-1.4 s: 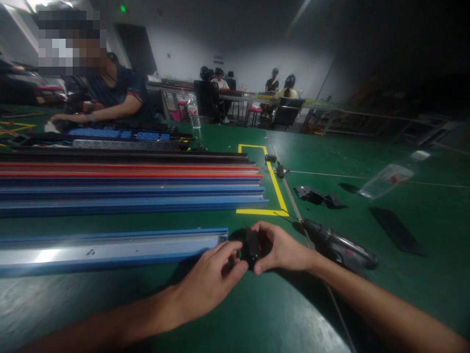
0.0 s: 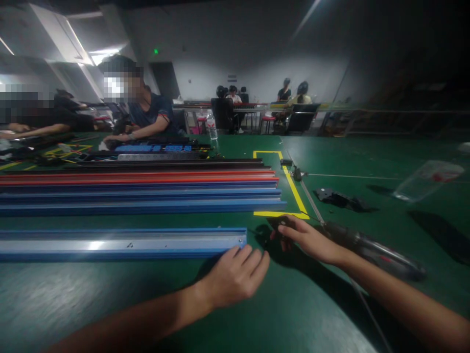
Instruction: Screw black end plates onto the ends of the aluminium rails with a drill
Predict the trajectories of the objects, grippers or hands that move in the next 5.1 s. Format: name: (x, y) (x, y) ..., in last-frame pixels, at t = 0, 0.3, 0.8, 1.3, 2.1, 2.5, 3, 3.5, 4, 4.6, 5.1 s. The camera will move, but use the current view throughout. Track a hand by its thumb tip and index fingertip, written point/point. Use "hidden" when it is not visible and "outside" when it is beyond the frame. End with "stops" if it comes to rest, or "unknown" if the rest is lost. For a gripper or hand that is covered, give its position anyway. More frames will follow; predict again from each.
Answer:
black end plate: (276, 226) (274, 234) (264, 234) (236, 244) (238, 244) (235, 244) (237, 245) (236, 244) (236, 244) (236, 247) (237, 248)
blue aluminium rail with silver centre: (128, 244) (124, 247) (105, 253) (119, 248) (127, 240) (126, 238) (126, 239) (128, 239) (132, 240) (142, 241) (149, 240)
left hand: (260, 269)/(266, 251) (239, 258)/(235, 225) (224, 261)/(222, 233) (235, 268)/(238, 235) (234, 266)/(240, 230) (236, 264)/(237, 237) (236, 265)/(241, 231) (236, 264)/(241, 232) (234, 264)/(240, 236) stops
right hand: (276, 225)/(276, 231) (276, 236)/(274, 232) (259, 247)/(256, 245) (243, 251)/(239, 251) (243, 266)/(234, 232) (239, 268)/(238, 237) (242, 264)/(246, 255) (241, 263)/(244, 261) (250, 264)/(244, 257) (269, 243)/(261, 241) (268, 245)/(263, 247)

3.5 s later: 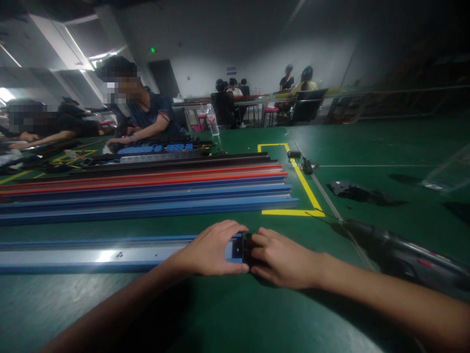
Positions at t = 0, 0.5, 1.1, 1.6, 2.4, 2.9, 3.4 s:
blue aluminium rail with silver centre: (120, 255) (125, 255) (137, 256) (144, 253) (141, 255) (139, 254) (137, 254)
right hand: (252, 271)/(255, 267) (262, 272)/(255, 263) (282, 246)/(272, 244) (281, 248)/(275, 250) (316, 205)/(315, 209) (314, 207)/(316, 214) (315, 210)/(316, 215)

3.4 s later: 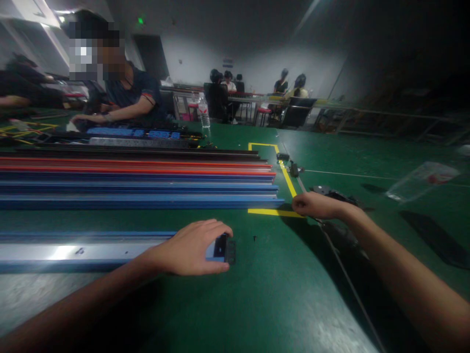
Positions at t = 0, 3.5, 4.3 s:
black cordless drill: (345, 238) (337, 238) (333, 253)
blue aluminium rail with silver centre: (101, 252) outside (82, 248)
left hand: (226, 270)/(231, 239) (236, 242)/(232, 241) (232, 233)/(230, 239)
right hand: (298, 211)/(299, 216) (348, 253)/(326, 266) (345, 285)/(325, 278)

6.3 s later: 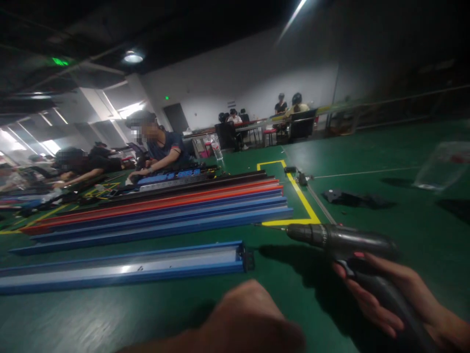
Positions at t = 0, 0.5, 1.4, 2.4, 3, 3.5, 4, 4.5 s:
black cordless drill: (351, 247) (349, 255) (346, 258) (347, 255) (344, 254) (341, 256) (338, 259) (337, 258)
blue aluminium rail with silver centre: (136, 268) (136, 268) (136, 268) (136, 268) (143, 262) stops
right hand: (353, 253)/(342, 273) (359, 260)/(344, 286) (356, 271)/(339, 290) (357, 274)/(338, 284) (362, 280)/(344, 279) (359, 287)/(341, 284) (359, 290)/(339, 288) (359, 290)/(339, 288)

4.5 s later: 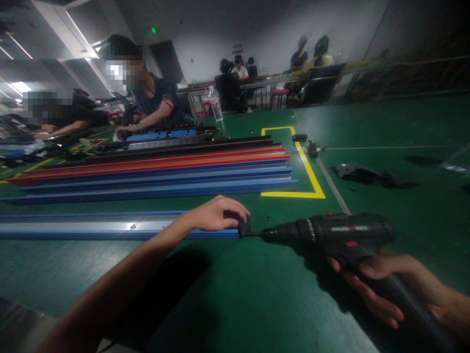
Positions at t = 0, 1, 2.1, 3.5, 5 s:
right hand: (361, 269)/(338, 265) (362, 273)/(335, 265) (346, 260)/(339, 272) (345, 260)/(325, 267) (351, 273)/(335, 275)

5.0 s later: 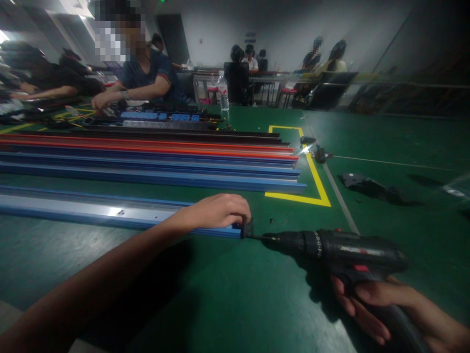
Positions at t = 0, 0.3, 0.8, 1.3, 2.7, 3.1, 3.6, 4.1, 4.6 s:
blue aluminium rail with silver centre: (120, 213) (119, 213) (122, 212) (122, 212) (104, 211) (94, 212) (89, 215) (90, 215) (97, 213)

